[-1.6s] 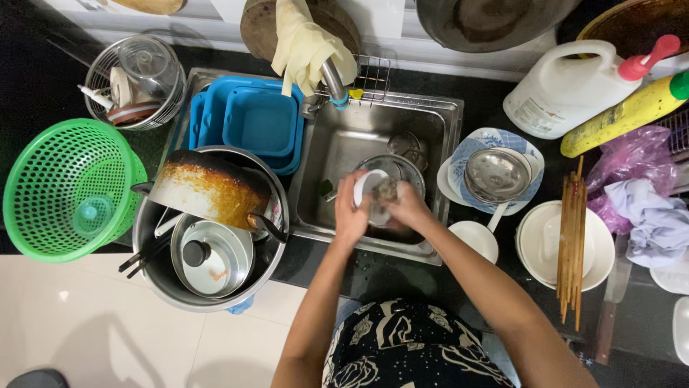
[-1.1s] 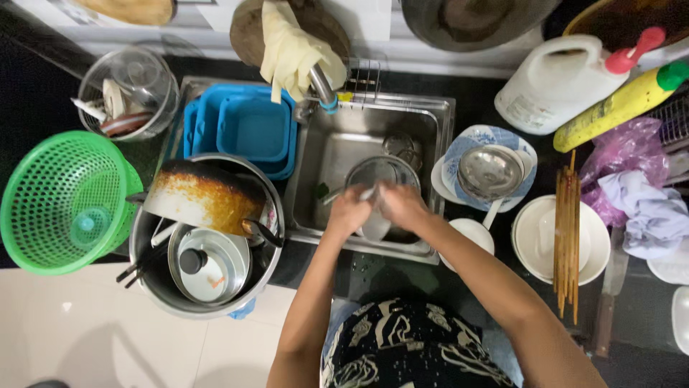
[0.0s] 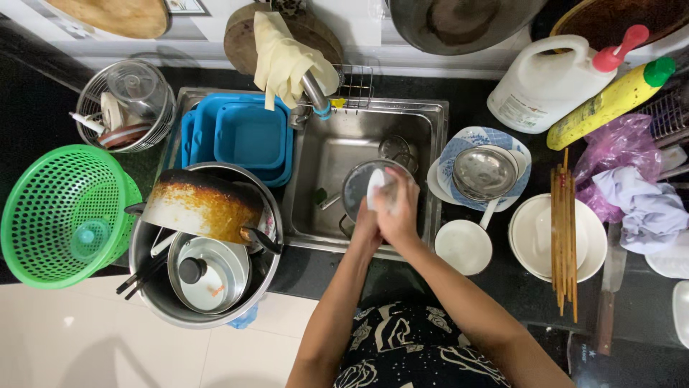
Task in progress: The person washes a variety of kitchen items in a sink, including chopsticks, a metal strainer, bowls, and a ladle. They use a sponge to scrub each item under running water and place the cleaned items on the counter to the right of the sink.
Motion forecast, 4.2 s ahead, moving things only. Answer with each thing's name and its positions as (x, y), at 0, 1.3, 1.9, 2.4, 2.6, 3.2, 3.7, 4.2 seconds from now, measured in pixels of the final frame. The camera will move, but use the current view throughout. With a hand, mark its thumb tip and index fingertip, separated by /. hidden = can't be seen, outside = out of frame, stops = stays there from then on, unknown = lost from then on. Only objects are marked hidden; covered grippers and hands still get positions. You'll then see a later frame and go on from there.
small white bowl: (377, 190) (365, 198) (363, 200) (363, 190) (372, 191) (362, 197) (366, 186) (379, 181)
gray-brown scrubbing sponge: (391, 192) (384, 191) (389, 199) (375, 207) (388, 185) (387, 214) (387, 191) (399, 190)
left hand: (379, 200)/(380, 191) (375, 203)/(378, 205) (373, 205)/(373, 211) (372, 197)/(378, 197) (384, 207)/(383, 195) (357, 198)/(349, 189) (365, 195)/(359, 176) (380, 188)/(372, 165)
right hand: (379, 187)/(384, 179) (390, 185)/(386, 186) (385, 199)/(390, 192) (372, 208)/(381, 195) (376, 185)/(380, 174) (391, 186)/(380, 183) (379, 201)/(380, 185) (389, 193)/(391, 183)

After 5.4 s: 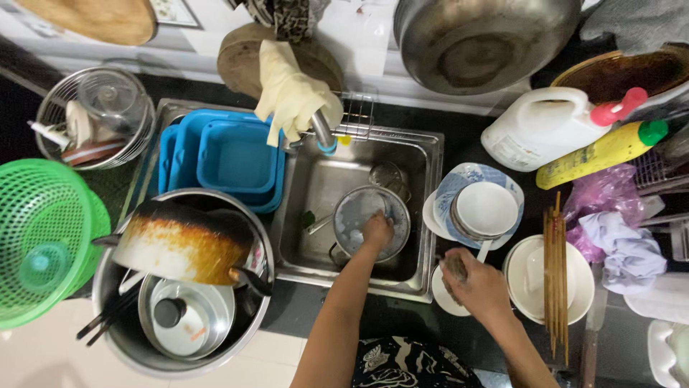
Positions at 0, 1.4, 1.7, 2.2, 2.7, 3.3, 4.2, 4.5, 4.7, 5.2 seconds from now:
gray-brown scrubbing sponge: (458, 267) hidden hidden (387, 254) (404, 236) (368, 247) (367, 249) (374, 235) (376, 236) (384, 241)
blue-and-white floral bowl: hidden (381, 252) (389, 258) (370, 227) (373, 230) (359, 246) (358, 259) (367, 258) (368, 265) (367, 265)
left hand: (390, 218)/(383, 213) (384, 266)/(385, 260) (382, 267)/(384, 262) (374, 250)/(372, 244) (379, 273)/(379, 252) (352, 235)/(354, 227) (342, 238)/(364, 237) (362, 249)/(358, 230) (369, 255)/(363, 233) (366, 257)/(360, 240)
right hand: (442, 264)/(449, 255) (384, 224)/(379, 220) (378, 221)/(369, 223) (391, 229)/(355, 233) (389, 229)/(386, 225) (361, 266)/(365, 236) (366, 268)/(358, 238) (365, 245)/(369, 231) (375, 250)/(373, 235) (370, 249)/(369, 237)

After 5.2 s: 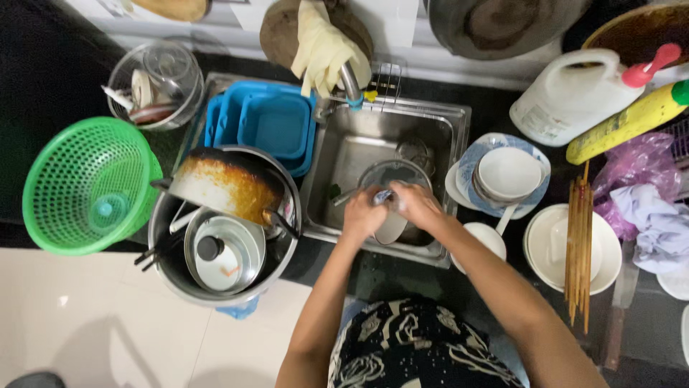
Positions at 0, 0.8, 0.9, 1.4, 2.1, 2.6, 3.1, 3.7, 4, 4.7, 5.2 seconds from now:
gray-brown scrubbing sponge: (406, 191) (418, 193) (416, 193) (407, 193) (396, 192) (399, 202) (392, 201) (430, 191) (445, 188) (472, 243) (458, 231)
blue-and-white floral bowl: (389, 214) (392, 194) (398, 201) (379, 194) (368, 197) (366, 205) (372, 194) (385, 192) (400, 186) (507, 171) (510, 166)
left hand: (388, 205)/(384, 192) (399, 209)/(397, 191) (399, 212)/(397, 198) (374, 195)/(365, 189) (379, 200)/(387, 202) (377, 206)/(385, 207) (389, 200)/(396, 197) (385, 194)/(383, 194) (387, 181)/(379, 176) (482, 172)/(469, 151) (430, 153)/(418, 151)
right hand: (392, 206)/(392, 194) (401, 180)/(404, 180) (414, 169)/(404, 175) (413, 186)/(392, 190) (395, 199)/(400, 184) (393, 206)/(395, 197) (386, 202)/(397, 188) (418, 192)/(402, 192) (436, 189)/(434, 182) (466, 251)/(478, 234) (450, 229)/(454, 221)

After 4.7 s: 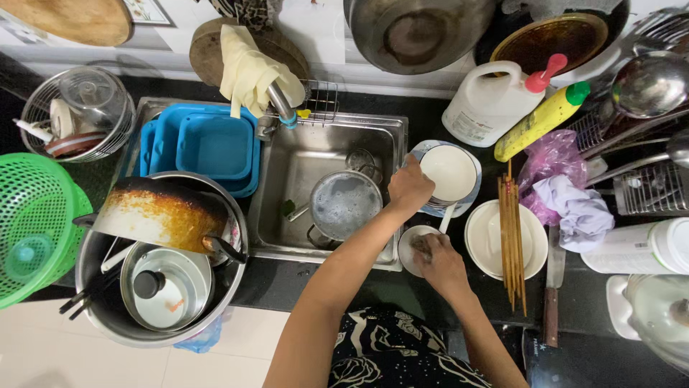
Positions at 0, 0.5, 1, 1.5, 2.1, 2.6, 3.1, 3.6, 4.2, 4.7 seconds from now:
gray-brown scrubbing sponge: (421, 247) (406, 237) (399, 239) (393, 241) (393, 241) (405, 245) (417, 249) (347, 215) (343, 195) (347, 225)
clear rectangular plastic container: hidden hidden hidden hidden (329, 202) (340, 207) (332, 205) (356, 213) (347, 217) (349, 214)
left hand: (423, 177)/(409, 159) (374, 164)/(363, 163) (317, 226)/(316, 220) (310, 227)/(312, 224) (312, 207)/(312, 211) (328, 225)/(323, 193) (323, 221)/(313, 194) (334, 214)/(337, 205) (323, 214)/(324, 205) (324, 214)/(330, 204)
right hand: (417, 255)/(427, 237) (399, 236)/(402, 227) (336, 215)/(350, 200) (341, 220)/(344, 216) (334, 195)/(336, 194) (402, 246)/(397, 224) (416, 252)/(416, 237) (349, 230)/(344, 216) (351, 197)/(348, 186) (349, 228)/(343, 220)

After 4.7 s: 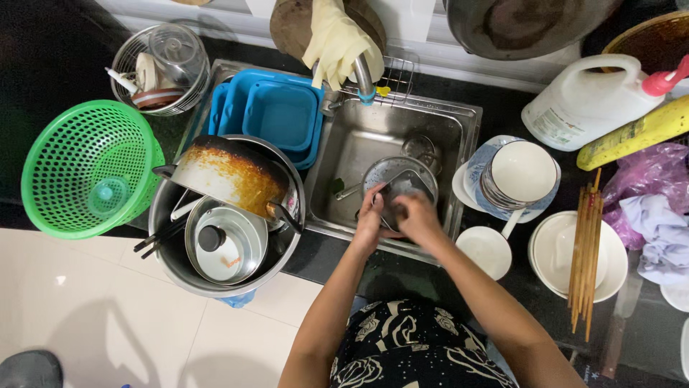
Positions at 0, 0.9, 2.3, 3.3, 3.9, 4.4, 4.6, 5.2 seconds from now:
gray-brown scrubbing sponge: (401, 209) hidden (404, 189) (422, 173) (410, 182) (419, 173) (422, 182) (407, 185)
clear rectangular plastic container: (403, 198) (395, 191) (391, 186) (401, 185) (388, 196) (397, 194) (400, 184) (392, 191)
left hand: (377, 194)/(383, 185) (370, 190)/(375, 182) (380, 214)/(380, 169) (382, 204)/(389, 167) (375, 195)/(373, 169) (376, 201)/(382, 171) (380, 205)/(383, 168) (373, 196)/(371, 174)
right hand: (400, 213)/(395, 204) (378, 215)/(374, 206) (401, 181)/(396, 185) (409, 172)/(414, 168) (407, 195)/(409, 172) (406, 177)/(418, 167) (408, 178)/(405, 176) (397, 198)/(411, 178)

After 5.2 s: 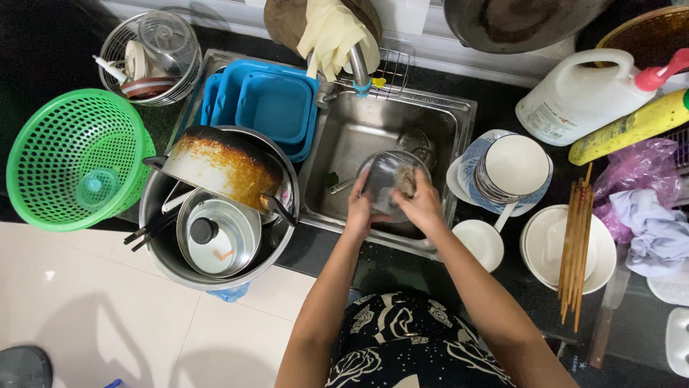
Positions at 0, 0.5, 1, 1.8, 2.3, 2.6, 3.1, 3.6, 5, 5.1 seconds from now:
gray-brown scrubbing sponge: (404, 181) (398, 184) (396, 188) hidden hidden (409, 202) hidden hidden hidden hidden
clear rectangular plastic container: (389, 188) (398, 193) (395, 195) (394, 196) (396, 192) (384, 184) (385, 183) (399, 204) (394, 189) (395, 188)
left hand: (370, 192)/(368, 170) (376, 192)/(380, 175) (377, 200)/(378, 176) (385, 219)/(385, 203) (389, 207)/(385, 204) (369, 199)/(361, 177) (375, 204)/(366, 182) (379, 220)/(381, 199) (378, 211)/(379, 177) (377, 212)/(377, 179)
right hand: (393, 194)/(407, 174) (390, 198)/(391, 188) (389, 195)/(393, 190) (407, 161)/(403, 157) (404, 175)/(383, 175) (407, 187)/(393, 185) (409, 188)/(389, 186) (413, 172)/(391, 173) (379, 218)/(385, 206) (378, 211)/(380, 202)

